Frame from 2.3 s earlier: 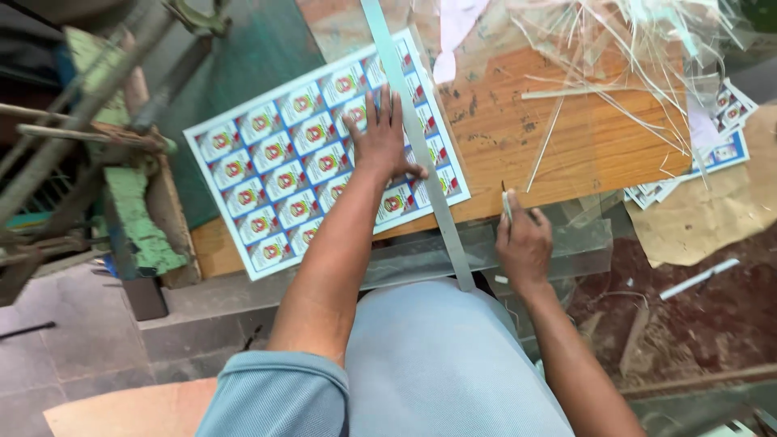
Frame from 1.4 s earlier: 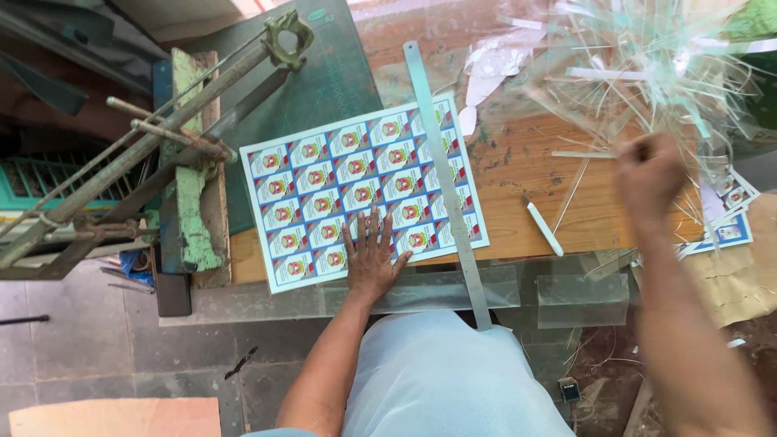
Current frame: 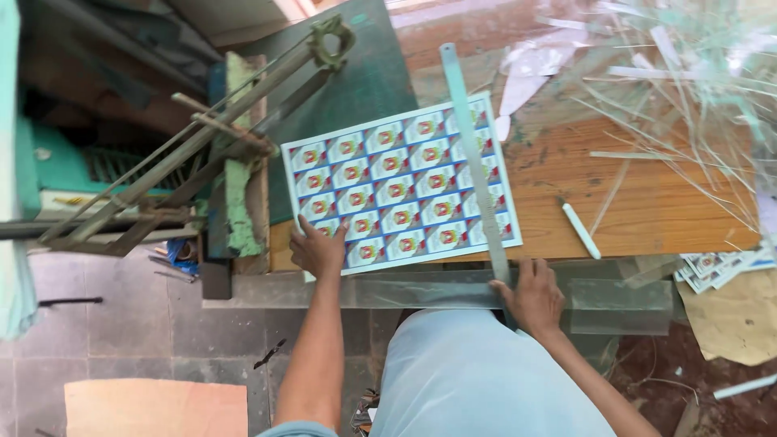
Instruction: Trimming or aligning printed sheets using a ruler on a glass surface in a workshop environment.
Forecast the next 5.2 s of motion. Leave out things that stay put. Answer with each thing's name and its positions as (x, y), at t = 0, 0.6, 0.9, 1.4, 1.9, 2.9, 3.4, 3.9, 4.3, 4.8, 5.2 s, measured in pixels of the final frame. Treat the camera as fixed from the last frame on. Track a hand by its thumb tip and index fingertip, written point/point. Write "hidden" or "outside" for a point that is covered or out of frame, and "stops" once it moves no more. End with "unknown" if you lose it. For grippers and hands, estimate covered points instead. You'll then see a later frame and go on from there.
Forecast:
printed label sheet: (401, 185) (426, 172) (396, 184) (377, 195) (352, 185) (397, 204) (384, 210) (395, 205) stops
long steel ruler: (477, 176) (487, 161) (505, 170) (565, 177) (611, 163) (560, 167) (469, 152) stops
left hand: (346, 225)/(299, 216) (326, 210)/(312, 211) (299, 214)/(300, 215) (283, 246)/(287, 245) (277, 133)/(274, 121) (452, 244)/(434, 197) (469, 190)/(454, 150) (486, 202)/(463, 136) (486, 202)/(461, 135) (486, 199)/(461, 135) (483, 202)/(475, 137)
right hand: (493, 281)/(519, 263) (520, 272)/(532, 265) (529, 285)/(546, 276) (555, 276)/(570, 276) (582, 270)/(597, 272) (562, 266)/(581, 258) (491, 266)/(505, 242) (500, 278)/(510, 254) stops

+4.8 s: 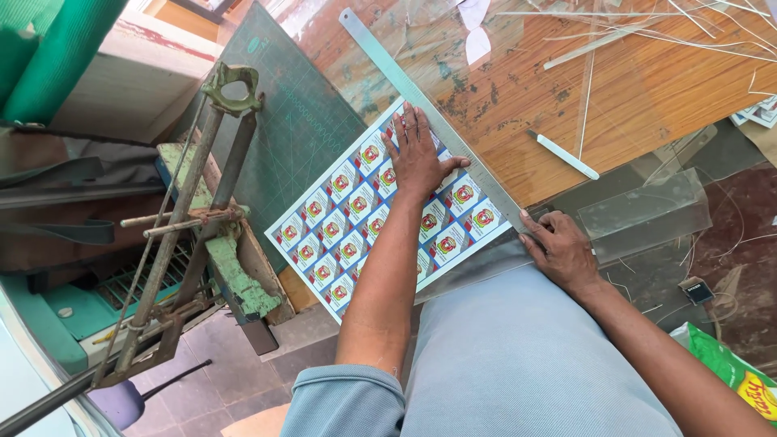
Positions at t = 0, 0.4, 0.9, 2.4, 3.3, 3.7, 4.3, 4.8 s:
printed label sheet: (384, 209) (385, 211) (386, 212) (378, 215) (368, 220) (365, 219) stops
white utility knife: (566, 157) (566, 157) (566, 157) (566, 157) (437, 97) (407, 93) (405, 96) (429, 125)
left hand: (472, 166)/(416, 111) (471, 170)/(430, 107) (470, 170)/(425, 108) (477, 188)/(421, 112) (471, 186)/(415, 110) (468, 186)/(415, 110) (467, 185)/(415, 109) (465, 177)/(414, 106)
right hand: (522, 242)/(519, 212) (522, 243)/(519, 215) (522, 244)/(518, 215) (535, 218)/(538, 186) (451, 119)/(444, 84) (422, 110)/(412, 77) (423, 112)/(409, 80) (447, 163)/(437, 116)

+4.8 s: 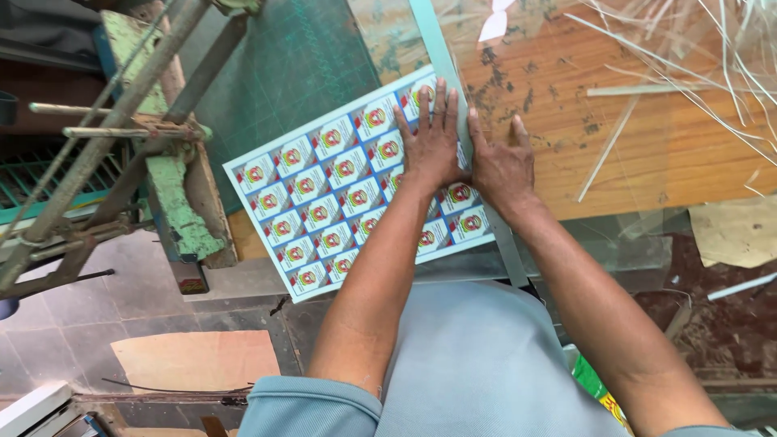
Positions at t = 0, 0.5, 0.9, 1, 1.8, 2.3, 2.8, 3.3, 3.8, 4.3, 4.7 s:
printed label sheet: (357, 191) (354, 196) (354, 195) (353, 202) (360, 206) (334, 197) (345, 162) (369, 148) (358, 158) (350, 152) (348, 146)
long steel ruler: (464, 124) (466, 138) (467, 140) (464, 142) (486, 114) (493, 86) (498, 110) (502, 113) (417, 134) (411, 128) (409, 123)
white utility knife: (475, 127) (512, 255) (526, 283) (528, 295) (565, 249) stops
left hand: (476, 183)/(451, 89) (474, 194)/(447, 91) (474, 193)/(444, 93) (471, 191)/(443, 97) (254, 259)/(240, 261) (171, 176)/(156, 153) (245, 75)/(231, 64) (375, 147)/(364, 116) (424, 203)/(400, 147) (444, 207)/(411, 129) (444, 207)/(411, 128)
right hand: (465, 164)/(474, 110) (514, 265)/(507, 227) (526, 288)/(520, 252) (523, 284)/(525, 252) (532, 247)/(555, 239) (553, 219)/(571, 217) (535, 243)/(560, 225) (528, 250)/(553, 232) (464, 261)/(479, 236) (463, 270)/(471, 246) (462, 269)/(469, 244)

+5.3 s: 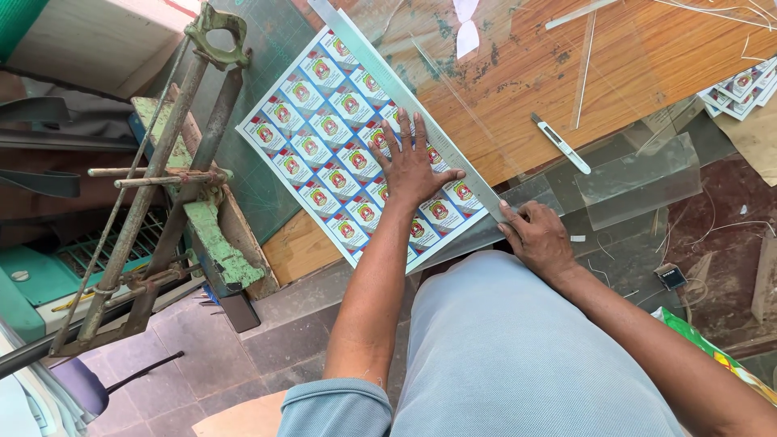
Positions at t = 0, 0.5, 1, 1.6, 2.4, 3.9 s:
long steel ruler: (412, 112) (419, 121) (414, 118) (409, 120) (410, 126) (408, 128)
white utility knife: (562, 146) (555, 138) (556, 134) (562, 131) (468, 172) (500, 227)
right hand: (500, 231)/(499, 202) (557, 152)/(570, 121) (561, 146)/(572, 137) (570, 149)/(576, 129) (478, 181)/(465, 154) (518, 235)/(502, 209)

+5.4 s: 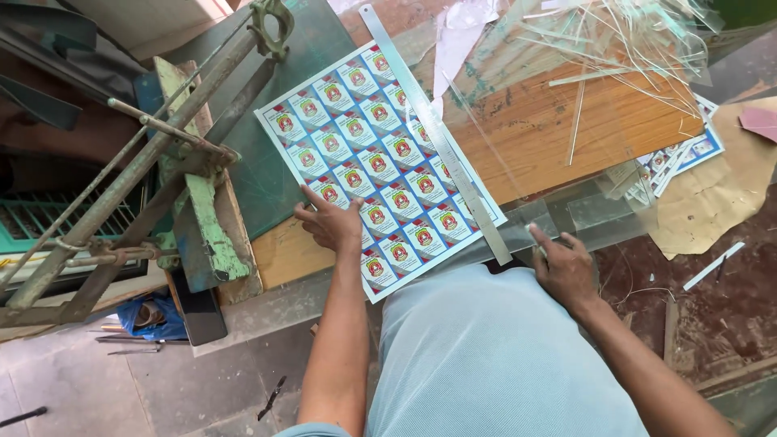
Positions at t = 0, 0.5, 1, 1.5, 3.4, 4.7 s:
printed label sheet: (379, 168) (366, 179) (370, 169) (361, 164) (369, 78) outside
white utility knife: (540, 240) (541, 154) stops
left hand: (363, 202)/(302, 186) (344, 216)/(297, 217) (342, 218)/(292, 221) (302, 211)/(291, 218) (299, 191)/(268, 194) (424, 251)/(385, 219)
right hand: (536, 250)/(529, 225) (498, 241)/(492, 221) (504, 241)/(498, 236) (521, 206)/(524, 201) (589, 184)/(603, 181) outside

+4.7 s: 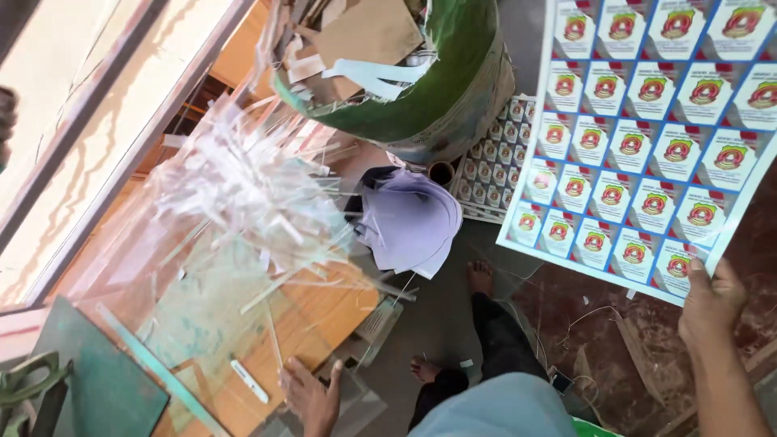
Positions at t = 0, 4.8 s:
long steel ruler: (160, 368) outside
right hand: (685, 261)/(682, 252) outside

